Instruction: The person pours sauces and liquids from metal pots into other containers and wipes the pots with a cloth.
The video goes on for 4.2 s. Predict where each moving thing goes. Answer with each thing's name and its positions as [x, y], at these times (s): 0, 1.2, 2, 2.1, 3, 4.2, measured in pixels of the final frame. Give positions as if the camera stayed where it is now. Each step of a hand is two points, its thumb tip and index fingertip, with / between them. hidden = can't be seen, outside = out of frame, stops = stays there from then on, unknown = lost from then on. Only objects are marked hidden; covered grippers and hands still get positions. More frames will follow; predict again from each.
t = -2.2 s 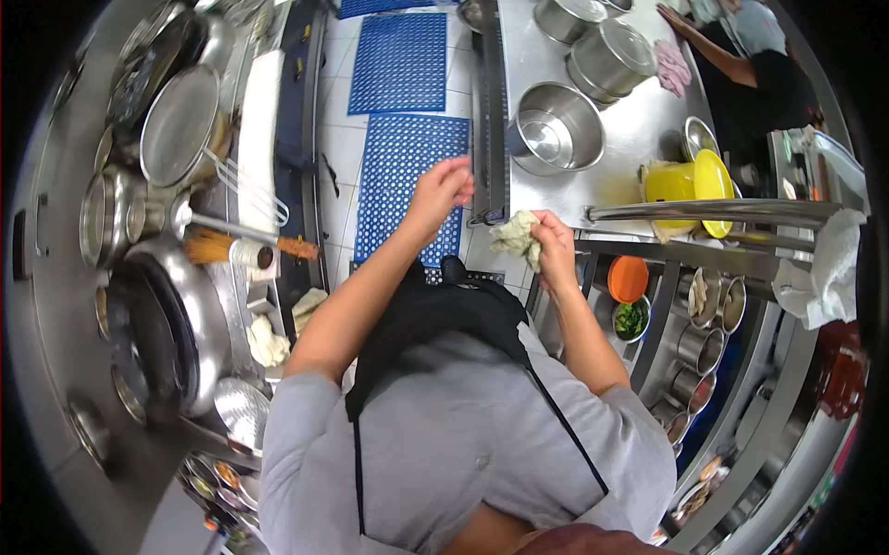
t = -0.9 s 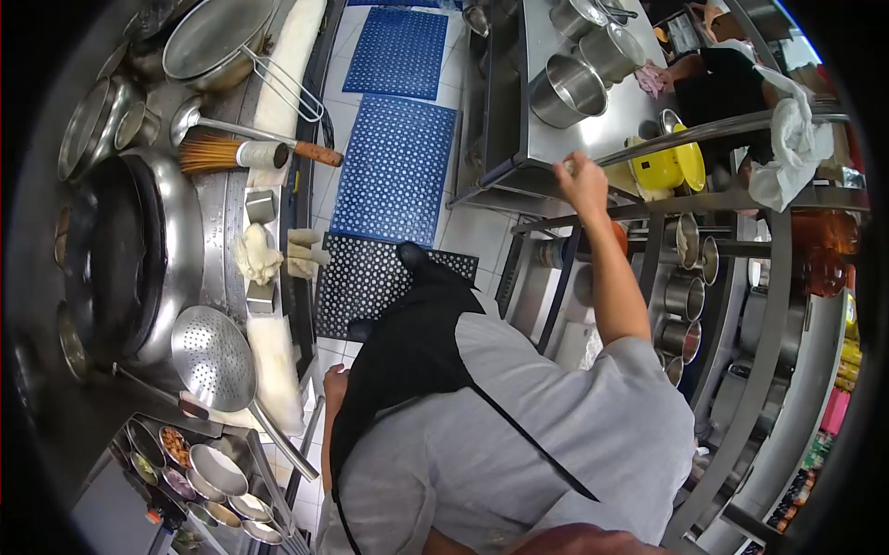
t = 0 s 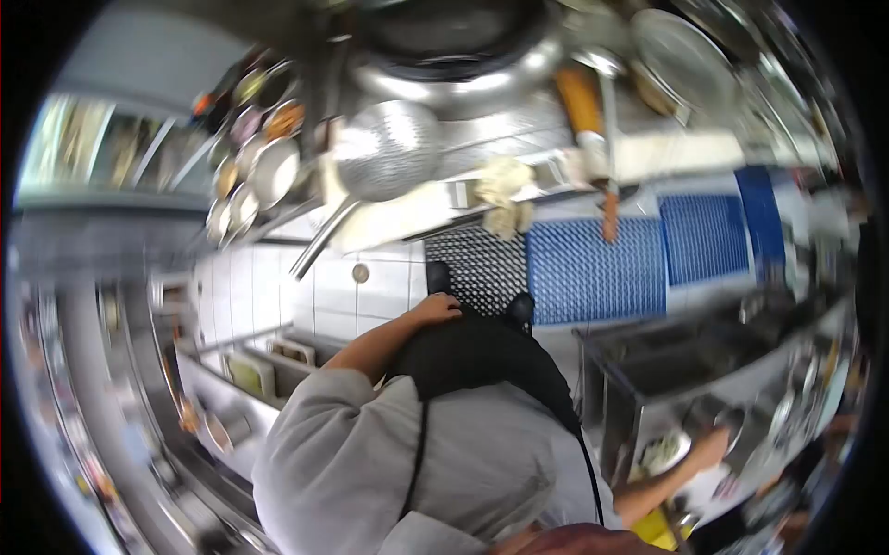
left hand: [458, 315]/[456, 307] [318, 306]/[318, 303] [280, 287]/[283, 284] [287, 296]/[289, 293] [272, 321]/[276, 321] [257, 316]/[262, 318]
right hand: [709, 422]/[716, 430] [428, 193]/[449, 185] [270, 193]/[287, 190] [257, 201]/[274, 198] [255, 39]/[264, 35] [276, 38]/[274, 34]

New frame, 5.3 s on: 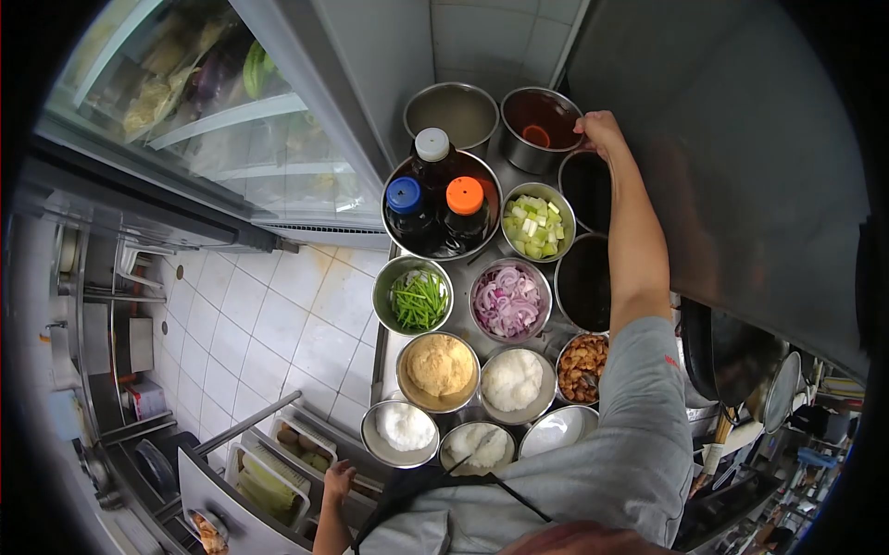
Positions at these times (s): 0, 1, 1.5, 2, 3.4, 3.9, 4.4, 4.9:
steel sauce pot with oil-stained interior: [540, 126] [611, 222] [671, 507] [695, 534] [722, 535] [719, 554] stops
small orange plastic cup: [536, 136] [607, 253] [657, 533] [683, 551] [714, 547] outside stops
left hand: [353, 469]/[348, 461] [352, 451]/[350, 438] [402, 510]/[408, 501] [689, 533]/[682, 522] [733, 521]/[731, 523] [731, 539]/[729, 539] [727, 546]/[725, 545] [726, 546]/[725, 545]
right hand: [576, 127]/[579, 126] [663, 231]/[661, 228] [700, 497]/[696, 503] [708, 530]/[704, 537] outside outside outside outside

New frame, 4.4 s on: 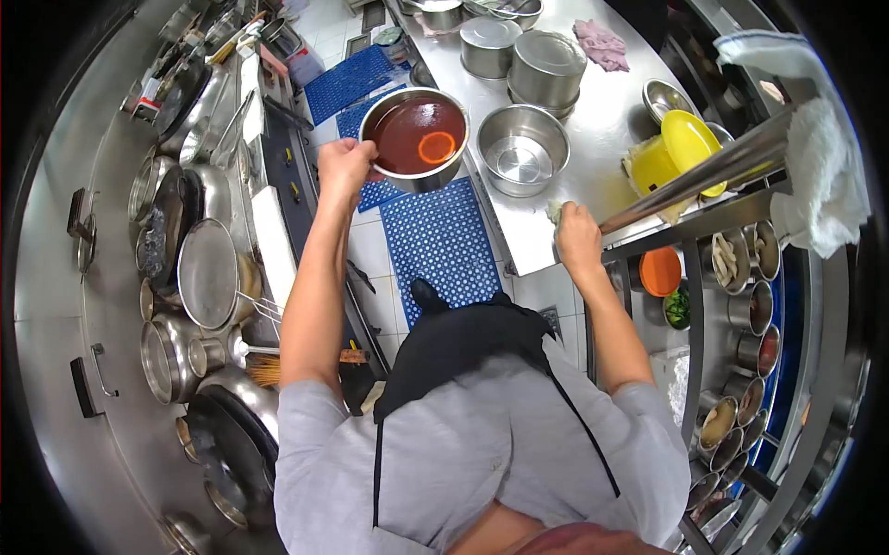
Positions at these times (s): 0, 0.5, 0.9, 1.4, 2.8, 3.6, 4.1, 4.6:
pale green wiping cloth: [556, 212] [558, 242] stops
steel sauce pot with oil-stained interior: [415, 139] [411, 144] [349, 231] [265, 380] [184, 434] [191, 451] [212, 462] [268, 447]
small orange plastic cup: [436, 147] [430, 156] [370, 246] [281, 401] [106, 347] hidden hidden hidden
left hand: [372, 148]/[374, 154] [369, 158]/[370, 166] [319, 255]/[323, 268] [262, 406]/[267, 418] [195, 459]/[196, 463] [201, 476]/[202, 482] [222, 489]/[224, 492] [260, 473]/[264, 479]
right hand: [567, 219]/[568, 212] [496, 176]/[497, 162] [365, 229]/[358, 209] [282, 392]/[277, 378] [105, 343]/[102, 327] [197, 361]/[196, 359] [197, 380]/[199, 370] [337, 354]/[337, 354]

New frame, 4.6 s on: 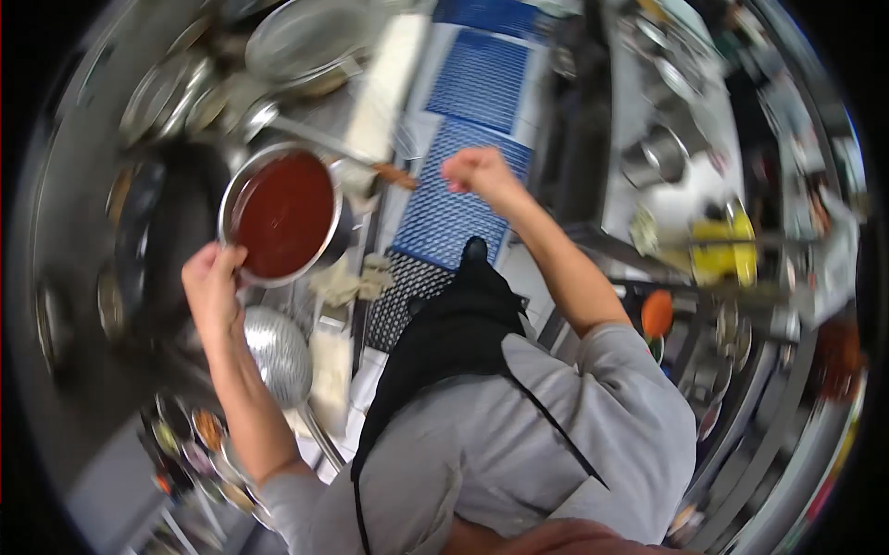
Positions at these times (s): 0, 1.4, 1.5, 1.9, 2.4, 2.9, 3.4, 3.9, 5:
steel sauce pot with oil-stained interior: [283, 214] [637, 87] [640, 88] [652, 96] [657, 100] [660, 105] [665, 107] [670, 108] [701, 125]
left hand: [238, 245]/[239, 257] [616, 60]/[613, 64] [621, 60]/[618, 63] [641, 64]/[634, 67] [650, 69]/[641, 69] [657, 74]/[647, 72] [666, 78]/[652, 75] [676, 85]/[665, 75] [707, 107]/[701, 96]
right hand: [448, 170]/[443, 172] [650, 209]/[649, 222] stops

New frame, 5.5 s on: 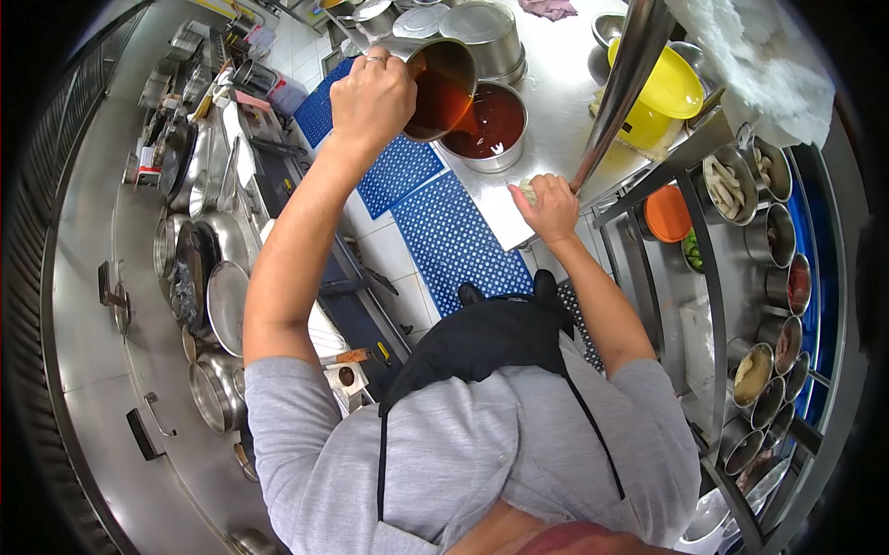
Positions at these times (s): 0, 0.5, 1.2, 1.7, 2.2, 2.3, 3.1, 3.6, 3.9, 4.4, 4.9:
pale green wiping cloth: [528, 191] [527, 192] [526, 194] hidden hidden hidden [526, 212] [516, 208] [519, 202] [523, 193] [430, 275]
steel sauce pot with oil-stained interior: [432, 87] [439, 73] [440, 53] [437, 56] [421, 72] [415, 72] [280, 203] [246, 432] [317, 519] [387, 505] [389, 503]
left hand: [401, 74]/[391, 73] [418, 82]/[415, 80] [416, 84]/[414, 84] [430, 92]/[422, 95] [376, 91]/[374, 97] [367, 94]/[368, 104] [270, 262]/[270, 262] [265, 467]/[267, 467] [335, 538]/[333, 537] [399, 523]/[401, 520] [379, 340]/[361, 323]
right hand: [515, 188]/[536, 193] [514, 188]/[536, 193] [523, 192]/[532, 193] [511, 193]/[530, 202] [509, 197]/[531, 203] [509, 197]/[531, 203] [517, 191]/[529, 197] [495, 215]/[524, 193] [499, 201]/[522, 186] [510, 174]/[520, 168] [423, 223]/[413, 261]

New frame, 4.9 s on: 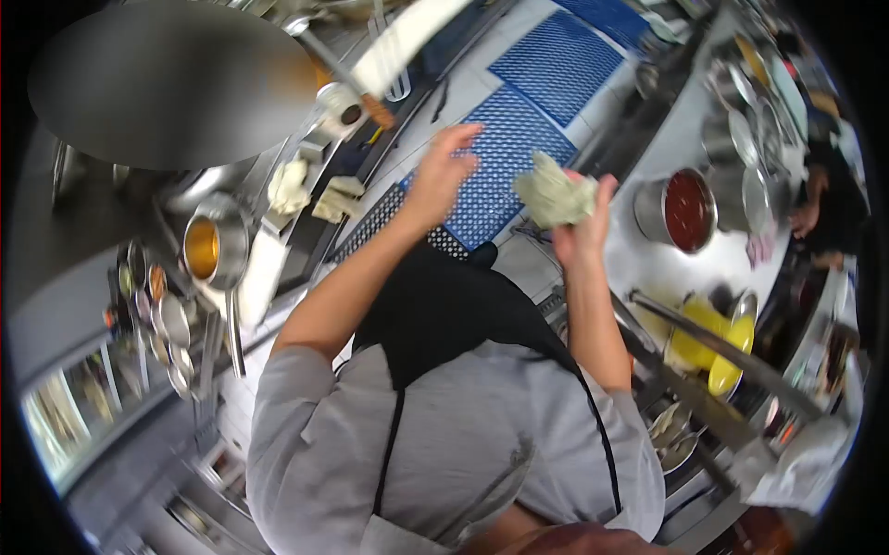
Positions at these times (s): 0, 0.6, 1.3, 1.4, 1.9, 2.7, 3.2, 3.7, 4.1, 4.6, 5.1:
pale green wiping cloth: [554, 193] [535, 208] [501, 180] [484, 188] [405, 212] [336, 255] [339, 313] [275, 346] [210, 397] [217, 405] [273, 408]
wide shiny steel pot: [676, 211] [676, 211] [676, 211] [676, 211] [677, 212] [676, 212] [637, 208] [413, 215] [196, 271] [107, 300] [89, 271]
left hand: [469, 159]/[478, 128] [529, 200]/[524, 196] [499, 179]/[504, 180] [488, 178]/[490, 179] [404, 185]/[412, 195] [325, 228]/[339, 234] [322, 290]/[336, 292] [263, 338]/[268, 332] [198, 393]/[202, 388] [207, 401]/[213, 400] [264, 408]/[268, 406]
right hand: [611, 180]/[565, 171] [549, 189]/[546, 205] [474, 224]/[475, 217] [506, 218]/[503, 202] [687, 246]/[676, 249] [680, 242]/[680, 238] [649, 250]/[646, 251] [442, 255]/[444, 257] [176, 297]/[174, 301] [98, 303]/[97, 304] [85, 269]/[86, 265]

